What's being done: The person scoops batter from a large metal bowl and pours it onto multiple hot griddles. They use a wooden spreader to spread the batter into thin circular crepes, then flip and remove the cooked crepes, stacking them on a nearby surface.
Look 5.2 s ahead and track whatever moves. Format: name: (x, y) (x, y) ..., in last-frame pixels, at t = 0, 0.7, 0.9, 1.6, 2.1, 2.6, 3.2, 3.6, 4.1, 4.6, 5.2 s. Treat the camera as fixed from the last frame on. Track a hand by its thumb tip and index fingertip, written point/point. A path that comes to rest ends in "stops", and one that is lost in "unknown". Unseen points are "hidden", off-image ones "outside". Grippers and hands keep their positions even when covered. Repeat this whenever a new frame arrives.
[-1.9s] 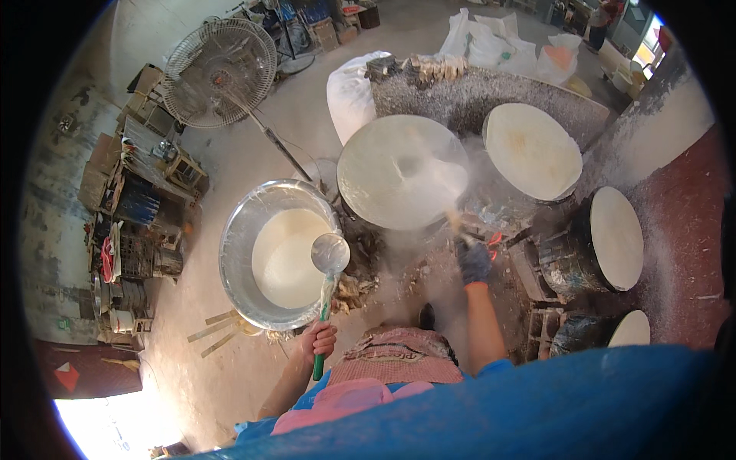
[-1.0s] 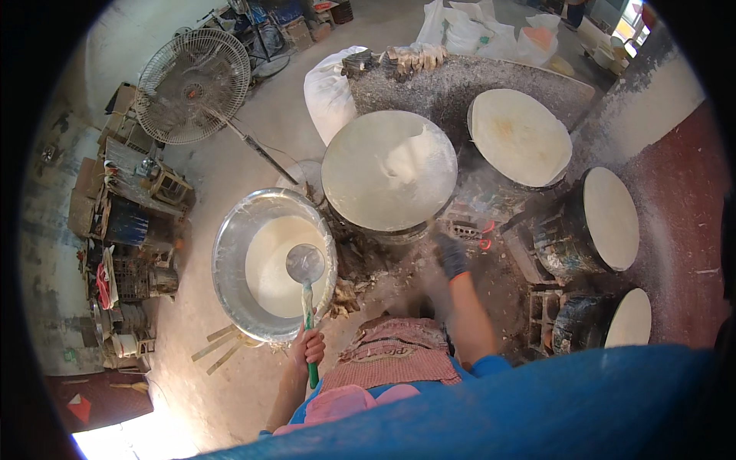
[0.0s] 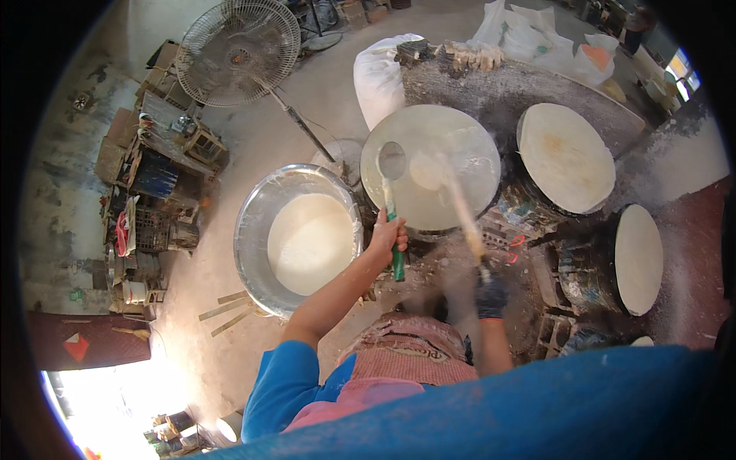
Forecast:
metal ladle with green handle: (391, 201) (352, 259) (346, 272) (351, 295) (394, 284) (481, 272) (485, 251) (480, 249) (479, 260) (463, 257) (492, 250)
long flat wooden spreader: (463, 216) (463, 212) (458, 207) (478, 249) (538, 276) (575, 229) (568, 227) (547, 249) (566, 167) (512, 126) (595, 270)
left hand: (405, 220)/(396, 214) (345, 279)/(361, 267) (340, 293)/(354, 282) (346, 311)/(329, 329) (382, 297)/(368, 315) (470, 288)/(484, 283) (474, 268)/(488, 263) (466, 262)/(480, 261) (463, 275)/(468, 282) (449, 281)/(445, 294) (471, 264)/(484, 267)
right hand: (479, 269)/(483, 257) (477, 272)/(488, 271) (474, 276)/(485, 275) (470, 313)/(482, 310) (515, 339)/(520, 339) (575, 293)/(581, 289) (573, 289)/(580, 279) (559, 322)/(564, 313) (560, 237)/(566, 237) (547, 168)/(547, 167) (557, 328)/(559, 328)

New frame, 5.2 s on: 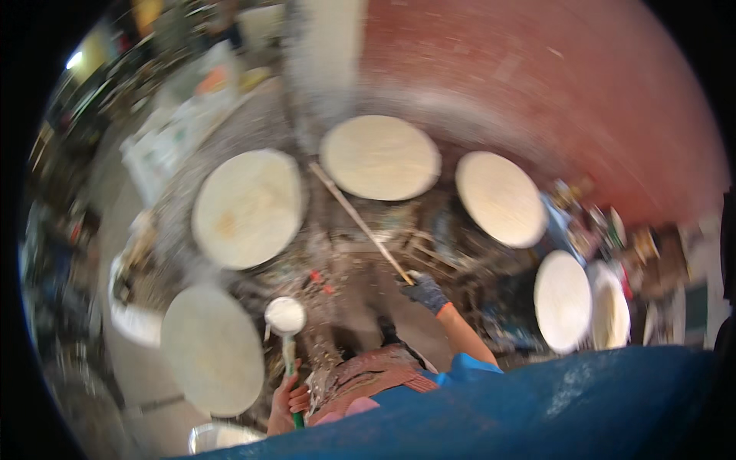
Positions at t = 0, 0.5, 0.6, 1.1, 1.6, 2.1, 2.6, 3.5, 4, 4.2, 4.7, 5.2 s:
metal ladle with green handle: (289, 351) (377, 326) (385, 328) (331, 352) (280, 354) (277, 356) (280, 357) (322, 326) (335, 346) (323, 353) (303, 347) (393, 298)
long flat wooden spreader: (362, 224) (493, 253) (503, 224) (428, 183) (319, 166) (317, 138) (284, 135) (403, 207) (287, 254) (272, 261) (237, 75) (605, 171)
thin round crepe with browned patch: (248, 208) (248, 208) (248, 208) (248, 208) (248, 208) (248, 208) (252, 211) (250, 208) (250, 208) (246, 209) (237, 138) (550, 155)
left hand: (294, 375)/(301, 365) (373, 347)/(384, 333) (381, 350)/(391, 335) (339, 370)/(344, 354) (290, 380)/(293, 362) (292, 381)/(292, 364) (296, 387)/(299, 373) (327, 345)/(333, 332) (343, 359)/(347, 376) (332, 367)/(335, 381) (315, 367)/(316, 372) (398, 312)/(406, 312)
right hand: (401, 286)/(404, 282) (486, 288)/(488, 283) (491, 284)/(492, 279) (432, 257)/(432, 252) (337, 226)/(336, 222) (320, 184)/(323, 182) (295, 161)/(297, 162) (429, 256)/(431, 247) (353, 243)/(351, 236) (307, 237)/(295, 228) (284, 121)/(288, 118) (581, 186)/(578, 190)

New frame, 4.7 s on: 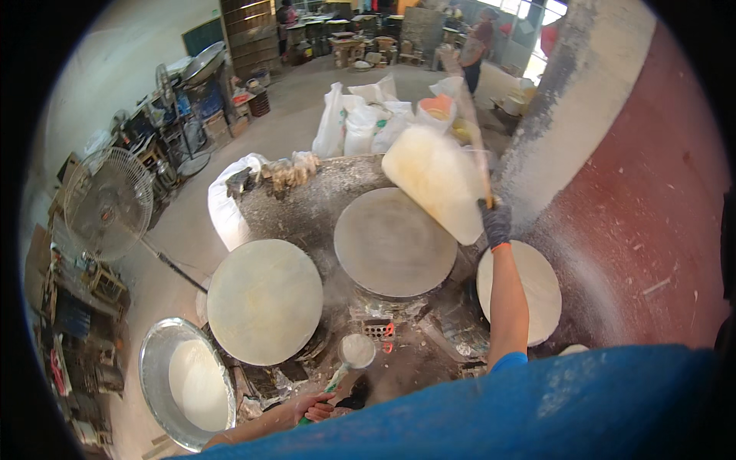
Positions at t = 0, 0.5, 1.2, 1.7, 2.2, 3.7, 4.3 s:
metal ladle with green handle: (338, 376) (436, 407) outside outside outside hidden (157, 416)
long flat wooden spreader: (474, 132) (652, 426) hidden outside (397, 414) (94, 325) (232, 411)
thin round crepe with browned patch: (435, 182) (630, 389) outside outside hidden hidden hidden
left hand: (330, 396)/(328, 400) (428, 418)/(434, 423) outside outside outside unknown
right hand: (481, 204)/(485, 204) (628, 427)/(623, 429) outside outside (442, 456)/(445, 446) (167, 387)/(168, 374) (282, 443)/(289, 435)

